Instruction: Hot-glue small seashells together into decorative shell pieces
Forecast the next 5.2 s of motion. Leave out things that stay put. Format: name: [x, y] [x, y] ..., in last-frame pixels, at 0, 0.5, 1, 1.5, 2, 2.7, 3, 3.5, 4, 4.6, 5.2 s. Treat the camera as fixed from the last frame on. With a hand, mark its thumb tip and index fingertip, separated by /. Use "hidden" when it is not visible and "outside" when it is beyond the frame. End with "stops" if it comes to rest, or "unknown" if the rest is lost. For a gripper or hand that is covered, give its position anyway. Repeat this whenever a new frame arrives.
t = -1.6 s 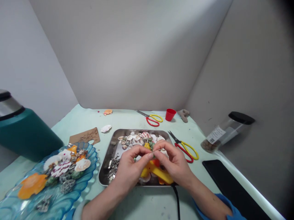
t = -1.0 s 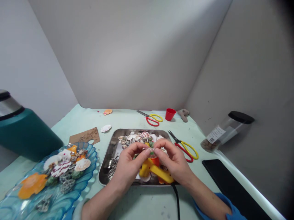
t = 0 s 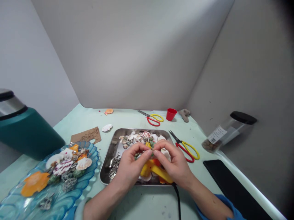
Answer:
white scallop shell with metal clip: [152, 151] [150, 146] [152, 146] [150, 148] [151, 149] [148, 156] [150, 154] [149, 158] [149, 156] [153, 155] [152, 155]
left hand: [152, 150]/[150, 154] [147, 143]/[146, 137] [155, 151]/[156, 143] [150, 146]/[155, 147] [153, 149]/[151, 145] [151, 148]/[150, 154] [154, 151]/[151, 148] [152, 149]/[151, 154] [150, 146]/[151, 154] [155, 150]/[154, 158] [154, 150]/[154, 158]
right hand: [156, 151]/[156, 154] [157, 148]/[159, 152] [155, 154]/[153, 150] [155, 152]/[157, 153] [156, 151]/[161, 158] [153, 156]/[158, 163] [155, 154]/[161, 162] [154, 155]/[160, 163] [154, 152]/[160, 161] [159, 146]/[158, 148] [159, 147]/[161, 155]

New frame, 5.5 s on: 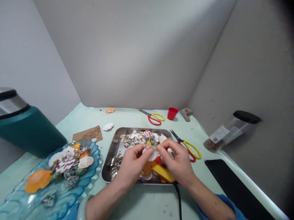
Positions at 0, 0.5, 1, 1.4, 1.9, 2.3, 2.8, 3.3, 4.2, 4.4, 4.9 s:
white scallop shell with metal clip: [153, 153] [153, 155] [151, 156] [152, 151] [142, 145] [139, 143] [142, 146] [142, 146] [142, 147] stops
yellow hot glue gun: [155, 167] [155, 167] [155, 167] [155, 167] [150, 170] [170, 147] [173, 150] [168, 151] stops
left hand: [156, 148]/[156, 154] [155, 148]/[153, 153] [153, 147]/[150, 153] [153, 147]/[151, 151] [144, 142]/[142, 143] [140, 139]/[138, 143] [145, 142]/[142, 147] [144, 140]/[142, 146] [147, 143]/[145, 148] stops
right hand: [159, 146]/[162, 154] [159, 146]/[162, 154] [158, 149]/[161, 157] [160, 145]/[161, 152] [155, 176]/[156, 165] [174, 143]/[169, 143] [165, 158]/[167, 165] [163, 162]/[159, 158] [163, 163]/[159, 162] [163, 163]/[161, 165] [163, 163]/[162, 166]

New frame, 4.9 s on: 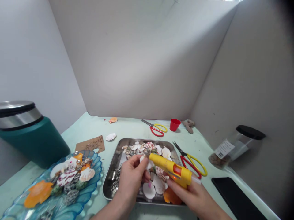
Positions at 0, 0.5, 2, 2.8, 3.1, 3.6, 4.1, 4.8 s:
white scallop shell with metal clip: [147, 161] [147, 161] [147, 161] [145, 159] [145, 160] [145, 160] [139, 157] [165, 179]
yellow hot glue gun: [171, 169] [171, 169] [172, 169] [171, 170] [172, 170] [173, 169] [169, 167] [175, 197]
left hand: [150, 157]/[149, 162] [149, 156]/[149, 161] [150, 156]/[149, 161] [150, 156]/[150, 159] [151, 157]/[150, 160] [149, 156]/[148, 160] [142, 153]/[140, 156] [170, 178]/[165, 177]
right hand: [167, 180]/[166, 183] [167, 181]/[164, 182] [167, 179]/[162, 180] [167, 181]/[164, 181] [168, 180]/[163, 178] [167, 179]/[164, 178] [165, 176]/[164, 172] [177, 176]/[174, 182]

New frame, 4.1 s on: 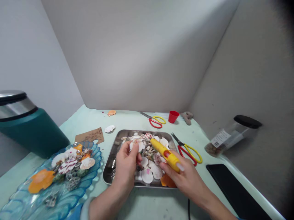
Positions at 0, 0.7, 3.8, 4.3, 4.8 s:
white scallop shell with metal clip: [137, 146] [162, 165] hidden hidden outside
yellow hot glue gun: [166, 155] [158, 170] stops
left hand: [140, 142]/[138, 146] [167, 164]/[162, 163] unknown
right hand: [162, 163]/[162, 160] [173, 163]/[171, 167] unknown

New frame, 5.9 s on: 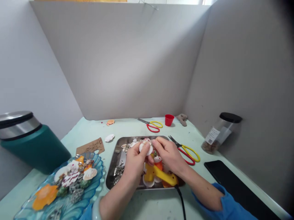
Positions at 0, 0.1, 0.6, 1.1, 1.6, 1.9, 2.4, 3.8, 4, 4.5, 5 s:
left hand: [150, 143]/[152, 147] [149, 143]/[151, 149] [151, 144]/[151, 151] [151, 145]/[150, 150] [150, 144]/[151, 145] [147, 142]/[149, 143] stops
right hand: [154, 139]/[158, 151] [154, 140]/[158, 151] [154, 143]/[158, 153] [154, 144]/[157, 154] [154, 144]/[156, 152] [154, 144]/[155, 151] [154, 144]/[156, 152] [154, 145]/[155, 153] [153, 146]/[154, 153] [151, 147]/[152, 153] [152, 148]/[149, 146]

